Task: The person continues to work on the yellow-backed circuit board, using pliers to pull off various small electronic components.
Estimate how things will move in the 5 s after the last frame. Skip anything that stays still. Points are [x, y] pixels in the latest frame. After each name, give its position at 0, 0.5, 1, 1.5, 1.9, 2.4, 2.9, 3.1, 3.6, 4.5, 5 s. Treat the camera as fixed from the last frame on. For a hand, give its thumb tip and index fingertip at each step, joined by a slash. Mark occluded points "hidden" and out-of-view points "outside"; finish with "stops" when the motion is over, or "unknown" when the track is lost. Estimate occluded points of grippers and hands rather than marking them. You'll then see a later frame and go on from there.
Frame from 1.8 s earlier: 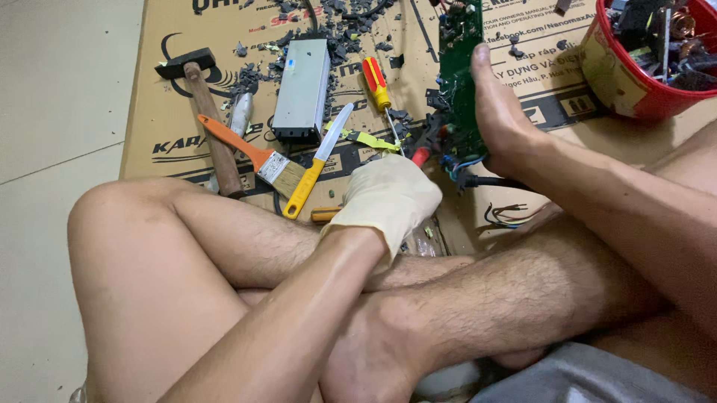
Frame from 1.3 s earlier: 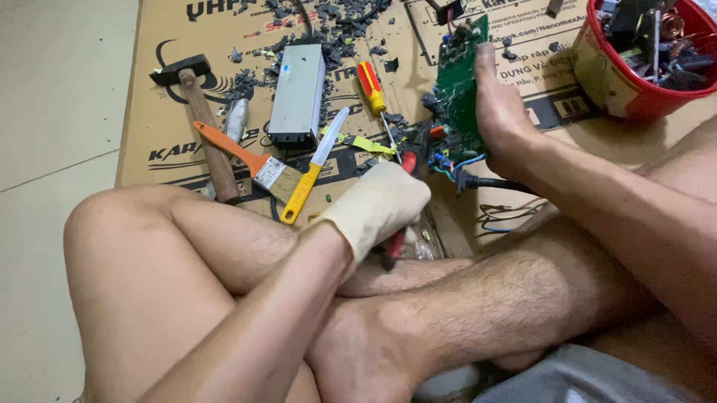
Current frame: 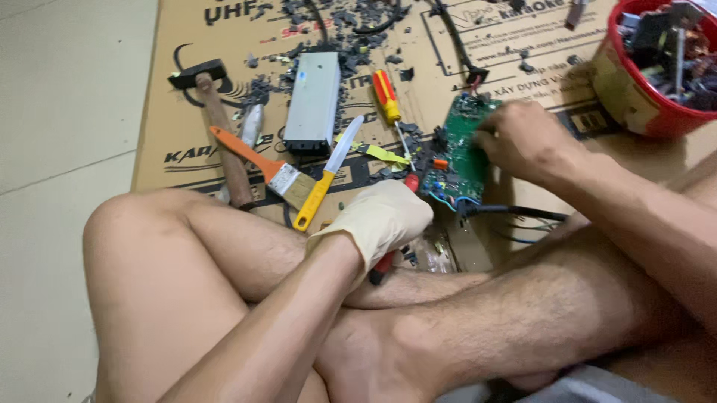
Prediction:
green circuit board with cables: [464, 151] [464, 153] [464, 151] [464, 134] [452, 139] [460, 133] [447, 134] [440, 132] [469, 114] [453, 132] [453, 132]
red and black pliers: [408, 196] [405, 209] [403, 206] [416, 205] [412, 210] [414, 211] [405, 203] [403, 200] [429, 162] [420, 200] [410, 206]
small dark electronic component: hidden hidden hidden hidden hidden hidden hidden hidden hidden [451, 143] [490, 124]
left hand: [424, 219]/[409, 223] [419, 215]/[416, 221] [422, 215]/[418, 221] [425, 207]/[428, 213] [431, 208]/[420, 211] [437, 227]/[425, 228] [443, 202]/[445, 211] [438, 195]/[443, 205] [468, 158]/[471, 170] [419, 215]/[418, 227] [421, 216]/[412, 223]
right hand: [476, 135]/[476, 137] [481, 146]/[477, 145] [481, 137]/[484, 139] [455, 150]/[479, 152] [467, 150]/[465, 162] [474, 141]/[478, 166] [458, 132]/[461, 159] [459, 130]/[463, 156] [471, 106]/[467, 148] [455, 141]/[448, 143] [503, 124]/[491, 130]

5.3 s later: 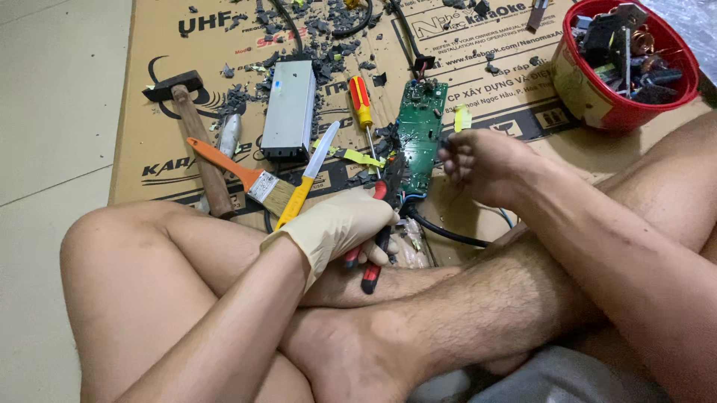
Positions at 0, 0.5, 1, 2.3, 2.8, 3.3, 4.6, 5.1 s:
green circuit board with cables: [418, 137] [418, 137] [418, 137] [414, 142] [409, 133] [411, 107] [407, 115] [412, 121]
red and black pliers: [381, 210] [384, 216] [370, 205] [361, 174] [357, 176] [365, 171] [375, 184] [372, 177]
left hand: [393, 207]/[388, 217] [399, 224]/[396, 248] [393, 214]/[381, 216] [386, 177]/[378, 182] [381, 181]/[372, 187] [386, 188]/[377, 196] [392, 202]/[393, 198] [385, 187]/[390, 186]
right hand: [451, 141]/[443, 146] [596, 41]/[581, 60] [431, 157]/[448, 170] [421, 164]/[425, 169] [419, 158]/[423, 161] [425, 140]/[429, 133] [423, 136]/[424, 139] [424, 130]/[422, 137]

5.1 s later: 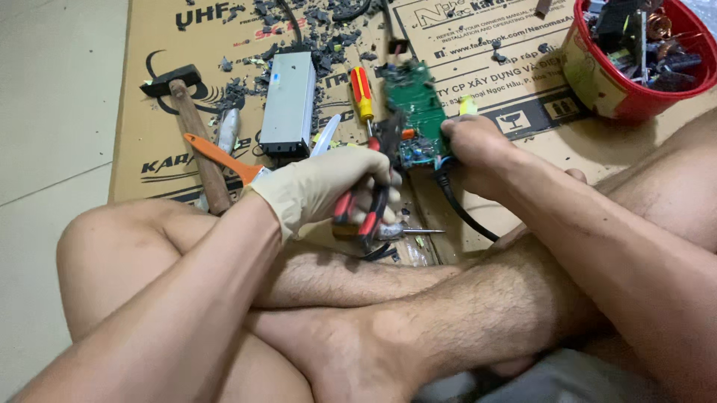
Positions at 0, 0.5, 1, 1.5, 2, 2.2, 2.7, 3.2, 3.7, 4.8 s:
green circuit board with cables: [417, 114] [410, 112] [390, 99] [393, 111] [387, 122] [389, 126] [384, 126] stops
red and black pliers: [375, 174] [375, 187] [370, 192] [374, 199] [368, 206] [368, 209] [377, 213] [382, 219] [381, 217] [372, 208]
left hand: [389, 184]/[394, 182] [398, 202]/[396, 216] [392, 195]/[391, 202] [389, 210]/[394, 200] [386, 222]/[395, 211] [378, 223]/[392, 211] [397, 229]/[400, 209] [413, 243]/[422, 222] [392, 233]/[407, 231] [399, 213]/[396, 205]
right hand: [429, 123]/[427, 130] [432, 120]/[433, 123] [418, 126]/[416, 131] [429, 117]/[425, 123] [429, 127]/[423, 138] [426, 132]/[421, 142] [424, 119]/[418, 131] [447, 105]/[436, 116] [684, 5]/[623, 14] [422, 154]/[418, 160]

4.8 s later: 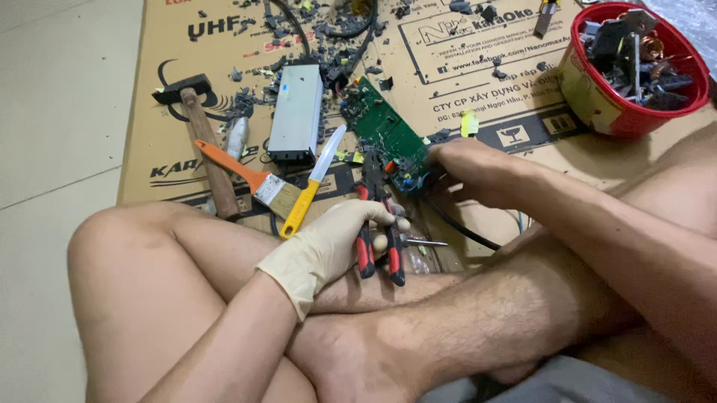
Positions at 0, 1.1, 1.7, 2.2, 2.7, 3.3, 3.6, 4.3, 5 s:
green circuit board with cables: [388, 132] [358, 55] [392, 36] [403, 101] [403, 107] [417, 128] [413, 129] [411, 119] [410, 128]
red and black pliers: [376, 215] [365, 201] [365, 205] [380, 199] [383, 190] [392, 205] [390, 205] [376, 189] [390, 222]
left hand: [403, 219]/[400, 213] [378, 204]/[380, 202] [377, 206]/[379, 204] [395, 210]/[395, 211] [400, 183]/[390, 191] [404, 207]/[414, 216] [401, 217]/[409, 213] [381, 200]/[397, 176] [412, 235]/[418, 227]
right hand: [425, 164]/[421, 170] [416, 86]/[414, 91] [424, 54]/[427, 64] [427, 133]/[446, 141] [421, 139]/[424, 148] [433, 121]/[447, 161] [427, 127]/[431, 166] [424, 123]/[420, 156] [405, 151]/[404, 155]

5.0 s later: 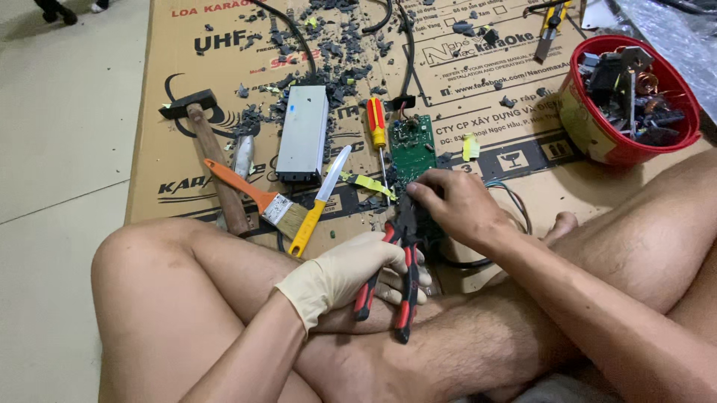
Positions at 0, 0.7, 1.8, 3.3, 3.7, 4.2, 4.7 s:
green circuit board with cables: [414, 168] [414, 168] [431, 164] [430, 163] [438, 160] [429, 159] [426, 162]
red and black pliers: [395, 257] [394, 255] [386, 202] [388, 223] [392, 217] stops
left hand: [417, 272]/[422, 261] [404, 268]/[421, 264] [393, 219]/[387, 229] [408, 230]/[401, 237] [419, 226]/[409, 241] [427, 213]/[409, 221] [412, 217]/[411, 212]
right hand: [410, 187]/[408, 187] [594, 87]/[558, 84] [439, 168]/[441, 173] [434, 153]/[431, 170] [441, 152]/[434, 167] [444, 157]/[445, 172] [437, 156]/[423, 175]

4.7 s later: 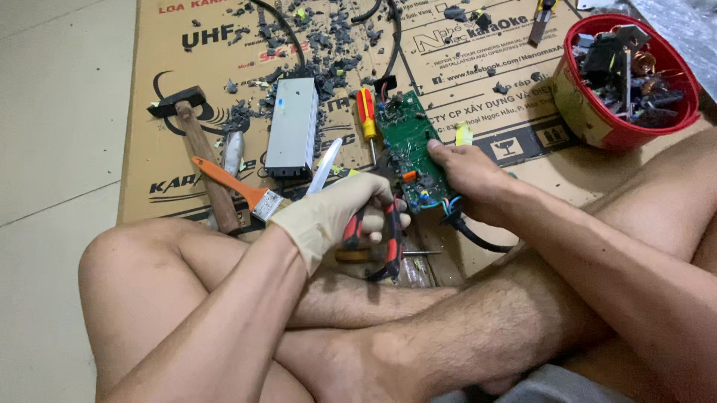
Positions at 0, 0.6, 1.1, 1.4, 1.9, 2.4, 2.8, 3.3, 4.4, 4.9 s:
green circuit board with cables: [411, 151] [408, 132] [422, 152] [431, 157] [431, 157] [431, 157] [418, 155] [419, 146] [401, 151] [405, 153]
red and black pliers: [381, 207] [384, 191] [384, 211] [392, 213] [397, 220] [385, 218] [350, 233] [357, 237] [294, 203] [294, 203]
clear and amber handled screwdriver: [381, 254] [381, 254] [381, 254] [381, 254] [381, 254] [381, 254] [381, 254] [381, 254] [391, 256] [370, 215]
yellow and red screwdriver: [369, 129] [358, 130] [342, 140] stops
left hand: [397, 208]/[395, 203] [406, 182]/[397, 184] [408, 217]/[402, 225] [407, 217]/[404, 224] [418, 229]/[408, 229] [404, 220]/[403, 222] [370, 231]/[373, 229] [380, 232]/[379, 234] [391, 250]/[384, 244] [376, 219]/[368, 216]
right hand: [423, 144]/[411, 165] [425, 133]/[419, 157] [426, 136]/[440, 138] [414, 161]/[415, 153] [512, 89]/[507, 93] [457, 145]/[470, 152] [435, 187]/[445, 189] [446, 162]/[445, 162] [440, 203]/[450, 163] [430, 202]/[458, 173]

